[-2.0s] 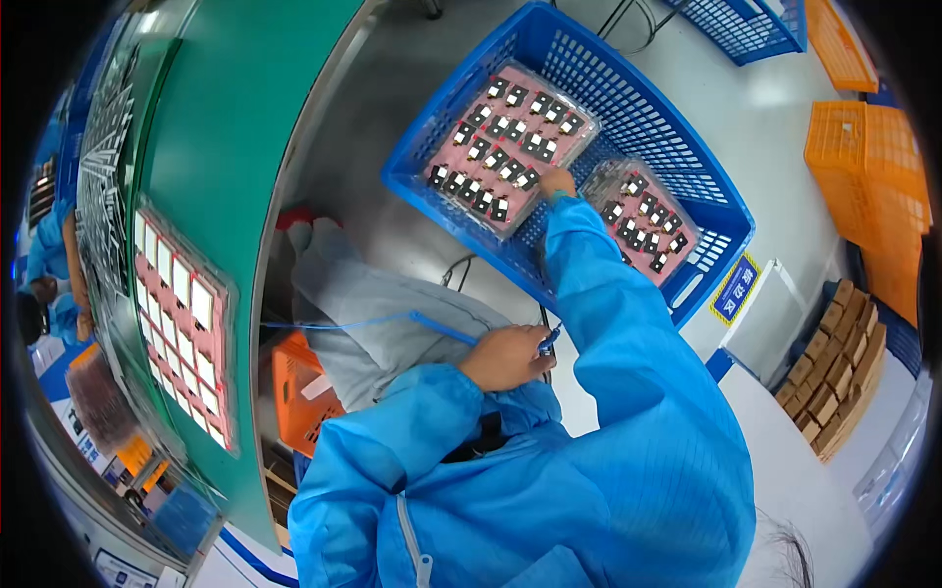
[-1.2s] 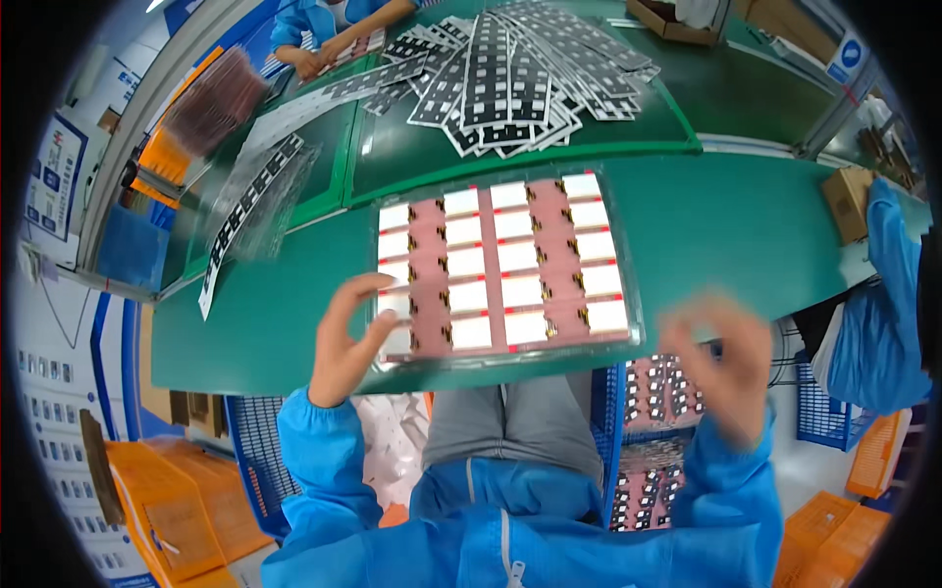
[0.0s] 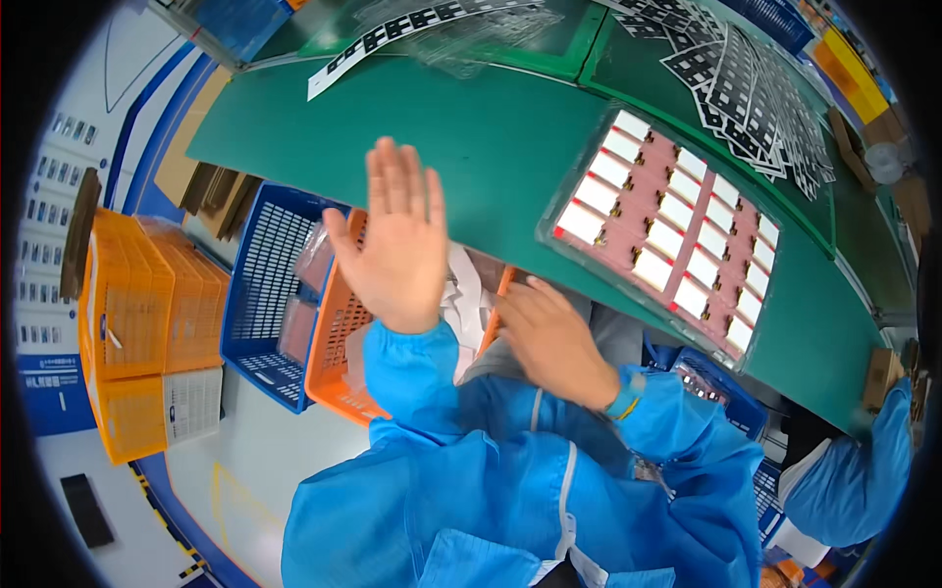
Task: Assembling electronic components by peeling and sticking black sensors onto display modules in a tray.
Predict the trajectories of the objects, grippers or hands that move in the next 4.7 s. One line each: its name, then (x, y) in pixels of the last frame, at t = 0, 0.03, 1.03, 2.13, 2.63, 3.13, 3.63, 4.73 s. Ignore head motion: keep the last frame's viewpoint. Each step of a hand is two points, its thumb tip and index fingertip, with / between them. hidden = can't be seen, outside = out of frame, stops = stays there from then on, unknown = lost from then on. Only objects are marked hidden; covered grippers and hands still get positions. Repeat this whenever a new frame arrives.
white backing strip of black stickers: hidden hidden (765, 114) (745, 235) (695, 299) (666, 244) (655, 238) (654, 245)
black sensor sticker: hidden hidden hidden hidden (737, 372) (713, 333) (711, 321) (754, 317)
black sensor sticker: hidden hidden hidden hidden (720, 397) (696, 352) (691, 339) (689, 342)
black sensor sticker: hidden hidden hidden hidden (728, 336) (697, 301) (689, 291) hidden
left hand: (329, 205)/(381, 146) (310, 213)/(356, 153) (370, 310)/(372, 295) (739, 293)/(784, 233) (718, 231)/(750, 195) (702, 345)/(712, 310) (694, 335)/(708, 309) (703, 298)/(710, 291)
right hand: (502, 338)/(488, 290) (508, 340)/(495, 297) (769, 138)/(772, 141) (733, 327)/(732, 294) (718, 387)/(712, 379) (729, 351)/(750, 323) (718, 336)/(739, 327) (770, 315)/(764, 319)

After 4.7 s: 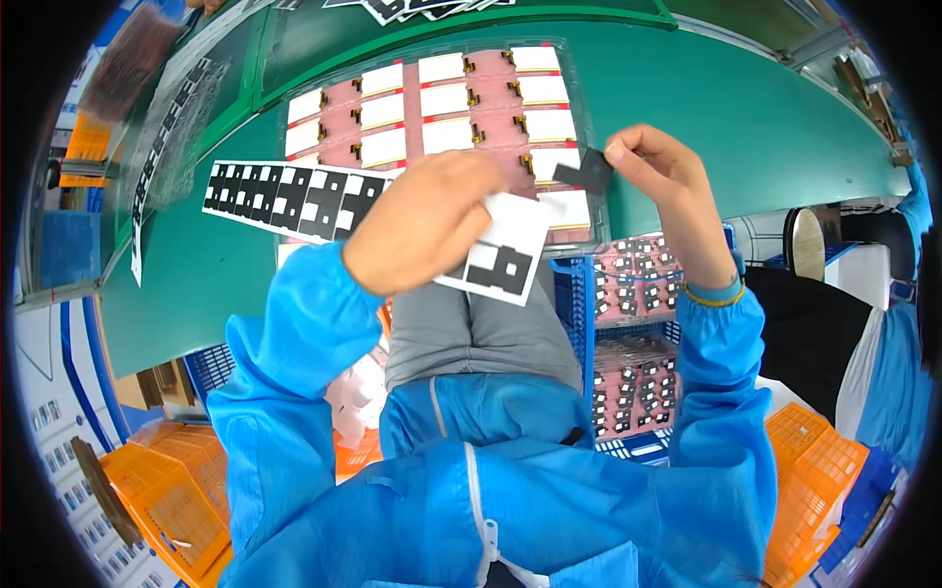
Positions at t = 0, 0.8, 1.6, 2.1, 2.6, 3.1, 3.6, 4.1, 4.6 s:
white backing strip of black stickers: (368, 210) (372, 238) (371, 236) (373, 235) (369, 228) (375, 202) (366, 214) (370, 211) (377, 217)
black sensor sticker: (586, 172) (568, 217) (567, 217) (566, 217) (562, 216) (564, 213) stops
black sensor sticker: (499, 269) (516, 292) (514, 292) (516, 289) (513, 291) (504, 271) (505, 251) (520, 280) (526, 242)
left hand: (480, 210)/(490, 191) (504, 264)/(533, 229) (500, 262)/(532, 226) (503, 260)/(532, 224) (503, 259)/(532, 229) (517, 237)/(504, 207) (505, 238)/(494, 211) (517, 219)/(505, 196) (523, 214)/(528, 197)
right hand: (605, 156)/(605, 164) (573, 193)/(589, 201) (572, 193)/(589, 198) (571, 201)/(588, 196) (578, 201)/(588, 198) (527, 263)/(545, 251) (555, 250)/(558, 212) (550, 294)/(554, 277) (556, 236)/(567, 223)

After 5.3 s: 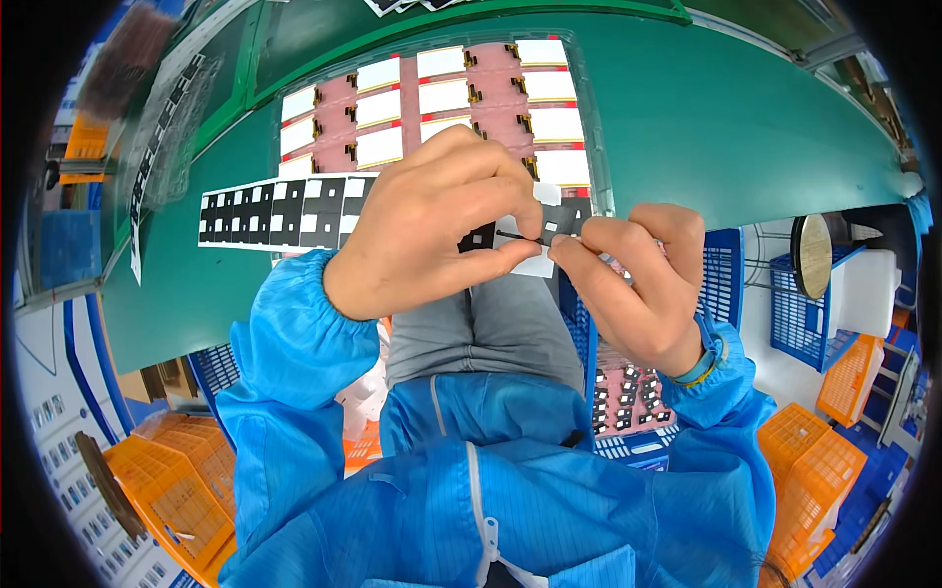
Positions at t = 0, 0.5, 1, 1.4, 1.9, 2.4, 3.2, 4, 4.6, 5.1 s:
black sensor sticker: (548, 225) (545, 233) (570, 217) (610, 169) (619, 153) (661, 142) (669, 168) (671, 161) (668, 164) (627, 167)
left hand: (515, 251)/(524, 225) (509, 257)/(515, 242) (493, 271)/(498, 261) (586, 314)/(601, 295) (337, 336)/(337, 329) (294, 372)/(288, 361) (219, 292)/(212, 291) (219, 259)/(215, 251) (209, 258)/(205, 257) (261, 393)/(260, 387)
right hand: (582, 276)/(575, 245) (576, 287)/(563, 257) (613, 277)/(609, 244) (640, 168)/(645, 166) (651, 146)/(644, 143) (691, 147)/(675, 140) (697, 171)/(685, 173) (701, 170)/(686, 167) (698, 175)/(682, 170) (661, 166)/(649, 159)

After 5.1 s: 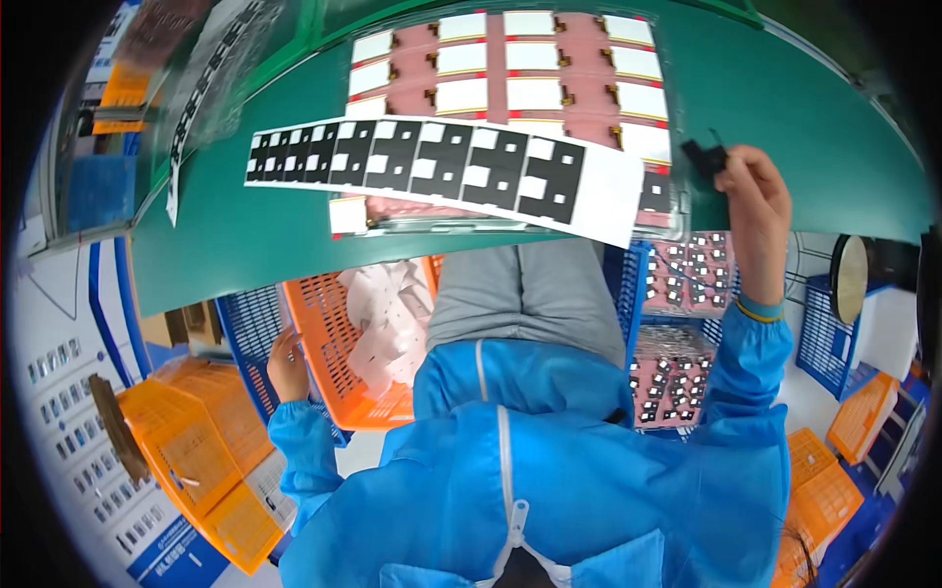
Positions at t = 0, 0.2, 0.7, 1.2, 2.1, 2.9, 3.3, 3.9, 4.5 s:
black sensor sticker: (705, 157) (688, 156) (665, 131) (700, 126) (680, 123) (671, 132) (662, 132) (668, 137) (669, 142)
left hand: (294, 339)/(294, 333) (287, 331)/(287, 329) (302, 337)/(306, 328) (387, 305)/(399, 298) (600, 183)/(613, 166) (588, 164)/(602, 129) (578, 167)/(593, 133) (579, 169)/(580, 133) (586, 182)/(579, 132)
right hand: (737, 162)/(726, 154) (716, 146)/(711, 147) (692, 120)/(683, 120) (726, 119)/(709, 114) (711, 121)/(701, 117) (701, 120)/(691, 124) (681, 116)/(679, 127) (692, 123)/(688, 131) (691, 126)/(686, 133)

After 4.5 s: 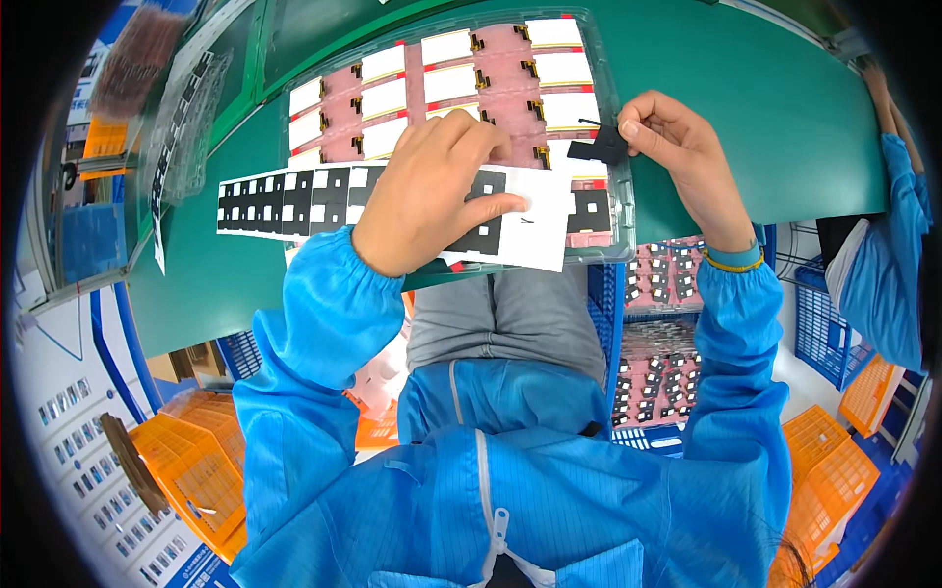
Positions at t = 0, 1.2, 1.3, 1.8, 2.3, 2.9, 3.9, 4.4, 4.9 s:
white backing strip of black stickers: (383, 203) (327, 255) (319, 250) (354, 216) (371, 198) (376, 201) (375, 201) (377, 198) (384, 191)
black sensor sticker: (601, 144) (607, 139) (606, 137) (590, 140) (582, 159) (582, 162) (580, 162) stops
left hand: (514, 204)/(498, 154) (454, 301)/(457, 264) (449, 297)/(452, 256) (503, 239)/(508, 191) (538, 228)/(542, 167) (533, 229)/(541, 169) (528, 221)/(543, 168) (535, 196)/(552, 163) (542, 179)/(558, 136)
right hand: (622, 123)/(620, 130) (632, 117)/(627, 127) (633, 117)/(629, 126) (614, 111)/(610, 121) (594, 130)/(601, 142) (592, 135)/(604, 143) (588, 138)/(605, 143) (590, 141)/(607, 141) (590, 148)/(601, 141)

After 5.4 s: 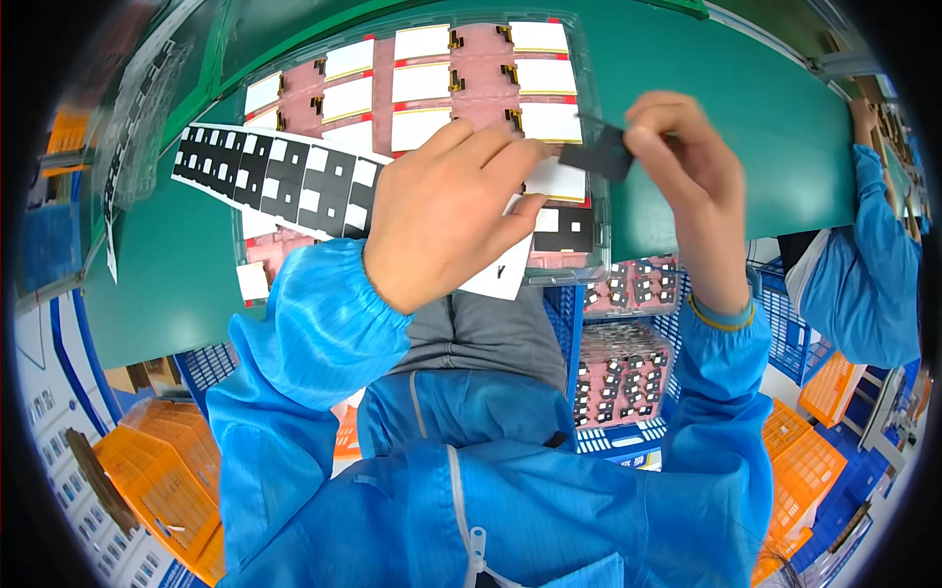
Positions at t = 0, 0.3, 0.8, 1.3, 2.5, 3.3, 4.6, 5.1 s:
white backing strip of black stickers: (341, 194) (329, 219) (330, 220) (330, 219) (335, 219) (325, 219) (335, 186) (346, 174)
black sensor sticker: (598, 153) (561, 175) (558, 177) (557, 176) (560, 179) (553, 175) hidden (540, 154)
black sensor sticker: hidden hidden hidden hidden hidden hidden (500, 174) (552, 198)
left hand: (521, 199)/(534, 162) (494, 229)/(520, 197) (491, 224)/(517, 188) (494, 221)/(514, 188) (494, 220)/(513, 188) (494, 216)/(517, 189) (481, 206)/(502, 143) (456, 152)/(467, 138)
right hand: (629, 138)/(630, 140) (581, 148)/(584, 157) (577, 151)/(584, 160) (578, 151)/(585, 160) (573, 152)/(586, 161) (571, 165)/(589, 134) (535, 182)/(545, 162) (598, 211)/(609, 188)

